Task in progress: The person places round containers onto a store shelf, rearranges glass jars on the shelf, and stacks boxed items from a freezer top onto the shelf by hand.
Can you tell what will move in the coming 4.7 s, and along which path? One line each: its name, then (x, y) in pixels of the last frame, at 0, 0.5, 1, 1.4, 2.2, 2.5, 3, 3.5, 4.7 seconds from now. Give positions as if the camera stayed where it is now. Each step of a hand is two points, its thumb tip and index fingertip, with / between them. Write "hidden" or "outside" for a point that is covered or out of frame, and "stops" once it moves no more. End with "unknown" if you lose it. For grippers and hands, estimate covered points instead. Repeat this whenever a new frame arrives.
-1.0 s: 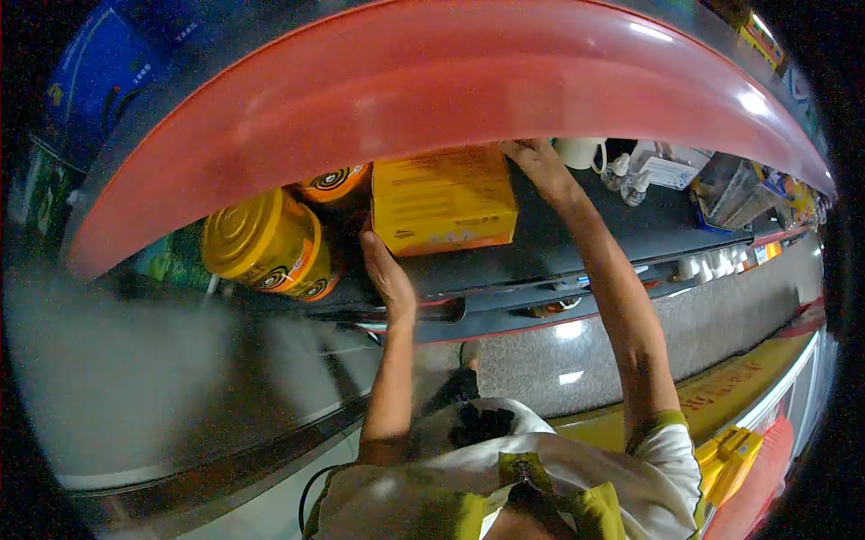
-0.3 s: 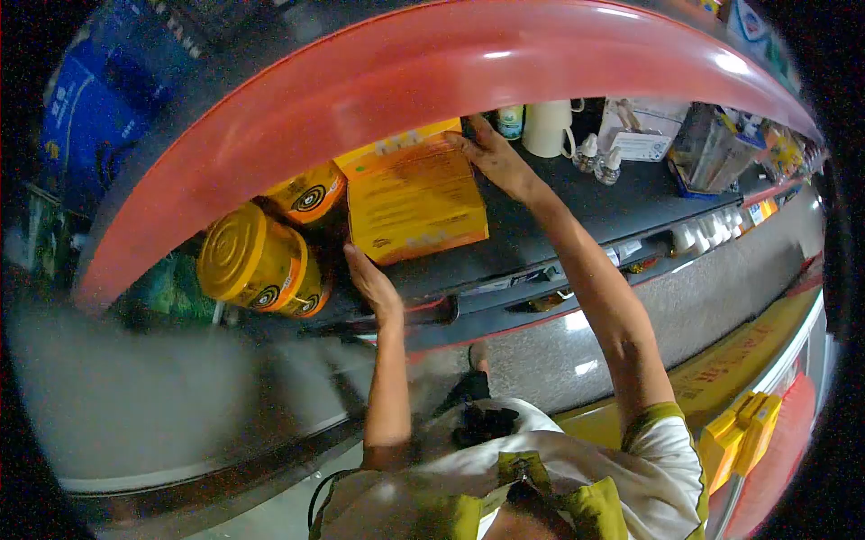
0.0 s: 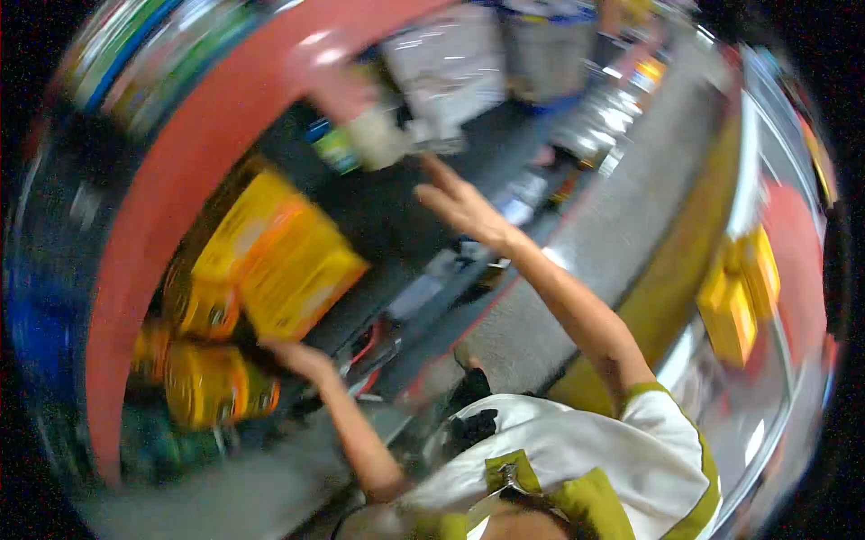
yellow mosquito repellent box: (757, 270) (757, 270) (756, 270) (761, 274) (761, 290) (671, 236) (344, 219) (255, 249) (250, 238)
left hand: (268, 337)/(265, 321) (258, 333)/(241, 333) (525, 337)/(516, 304) (705, 301)/(701, 273) (715, 326)/(731, 274) (623, 306)/(605, 254) (321, 286)/(292, 273) (243, 301)/(232, 296) (421, 241)/(410, 217)
right hand: (418, 191)/(428, 155) (718, 283)/(730, 260) (775, 296)/(768, 298) (772, 307)/(765, 297) (769, 327)/(772, 310) (698, 281)/(700, 253) (435, 243)/(423, 194) (302, 231)/(280, 195) (550, 255)/(564, 212)

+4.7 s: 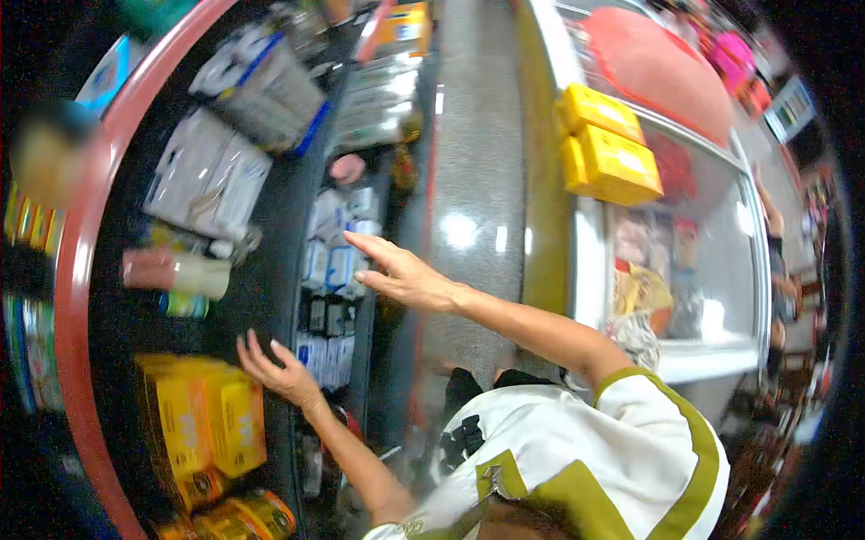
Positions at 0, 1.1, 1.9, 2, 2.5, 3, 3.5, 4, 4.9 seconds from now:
yellow mosquito repellent box: (620, 166) (618, 166) (626, 194) (622, 197) (544, 209) (348, 275) (206, 417) (207, 424) (214, 427)
left hand: (269, 342)/(248, 332) (586, 222)/(561, 188) (605, 214)/(585, 181) (597, 223)/(579, 188) (514, 268)/(492, 234) (322, 356)/(298, 356) (227, 474)/(215, 479) (227, 472)/(221, 479) (243, 473)/(234, 473)
right hand: (358, 281)/(347, 234) (653, 187)/(646, 176) (654, 227)/(650, 220) (652, 233)/(650, 222) (596, 240)/(595, 211) (412, 287)/(402, 239) (226, 399)/(193, 366) (214, 403)/(184, 381) (417, 283)/(405, 252)

